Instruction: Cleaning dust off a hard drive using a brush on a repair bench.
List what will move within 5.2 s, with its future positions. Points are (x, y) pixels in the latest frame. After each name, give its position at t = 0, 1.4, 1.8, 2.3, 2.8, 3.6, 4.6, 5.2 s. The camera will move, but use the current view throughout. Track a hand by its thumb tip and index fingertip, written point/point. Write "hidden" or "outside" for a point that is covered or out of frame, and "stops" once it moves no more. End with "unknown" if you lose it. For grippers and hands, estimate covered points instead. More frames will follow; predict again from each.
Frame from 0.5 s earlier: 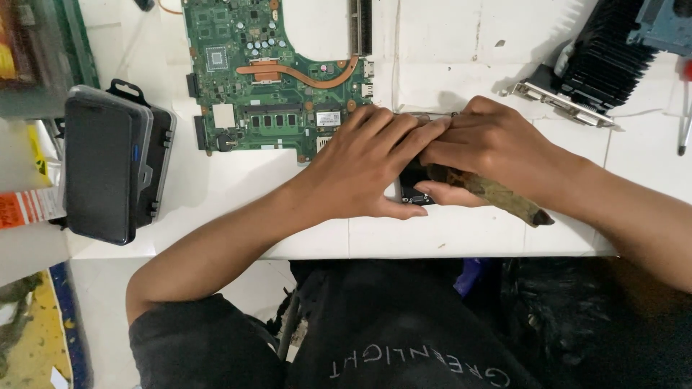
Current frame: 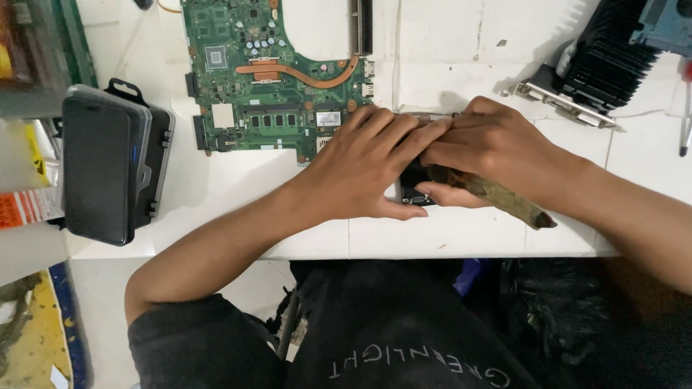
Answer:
brush with worn olive-brown handle: (490, 191) (488, 190) (497, 180) (482, 210) (509, 160) (488, 186) (506, 162) (491, 186)
left hand: (427, 214)/(441, 122) (424, 217)/(443, 118) (422, 223)/(428, 124) stops
right hand: (419, 183)/(433, 163) (415, 181)/(432, 165) (418, 179)/(435, 160) (412, 202)/(423, 179) (427, 163)/(439, 144) (419, 181)/(429, 162) (424, 168)/(436, 150) (417, 179)/(430, 158)

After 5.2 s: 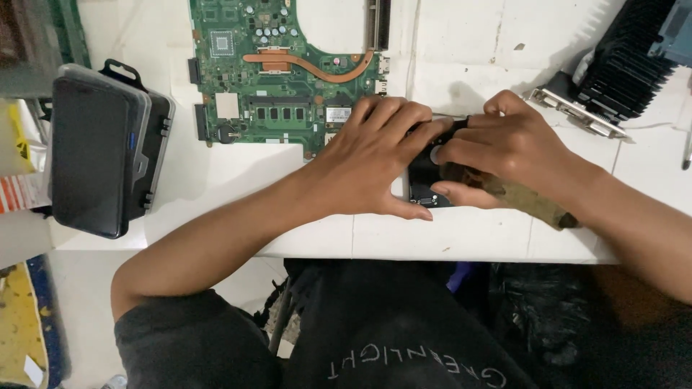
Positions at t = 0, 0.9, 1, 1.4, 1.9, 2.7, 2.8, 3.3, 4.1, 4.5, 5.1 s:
brush with worn olive-brown handle: (506, 191) (503, 194) (504, 196) (499, 200) (498, 201) (495, 201) (495, 201) (496, 201) (495, 208) stops
right hand: (430, 181)/(444, 160) (429, 187)/(443, 163) (430, 189)/(444, 165) (429, 192)/(447, 169) (429, 193)/(445, 168) (429, 194)/(446, 170) (428, 194)/(447, 170) (427, 194)/(446, 170) (426, 198)/(445, 171) stops

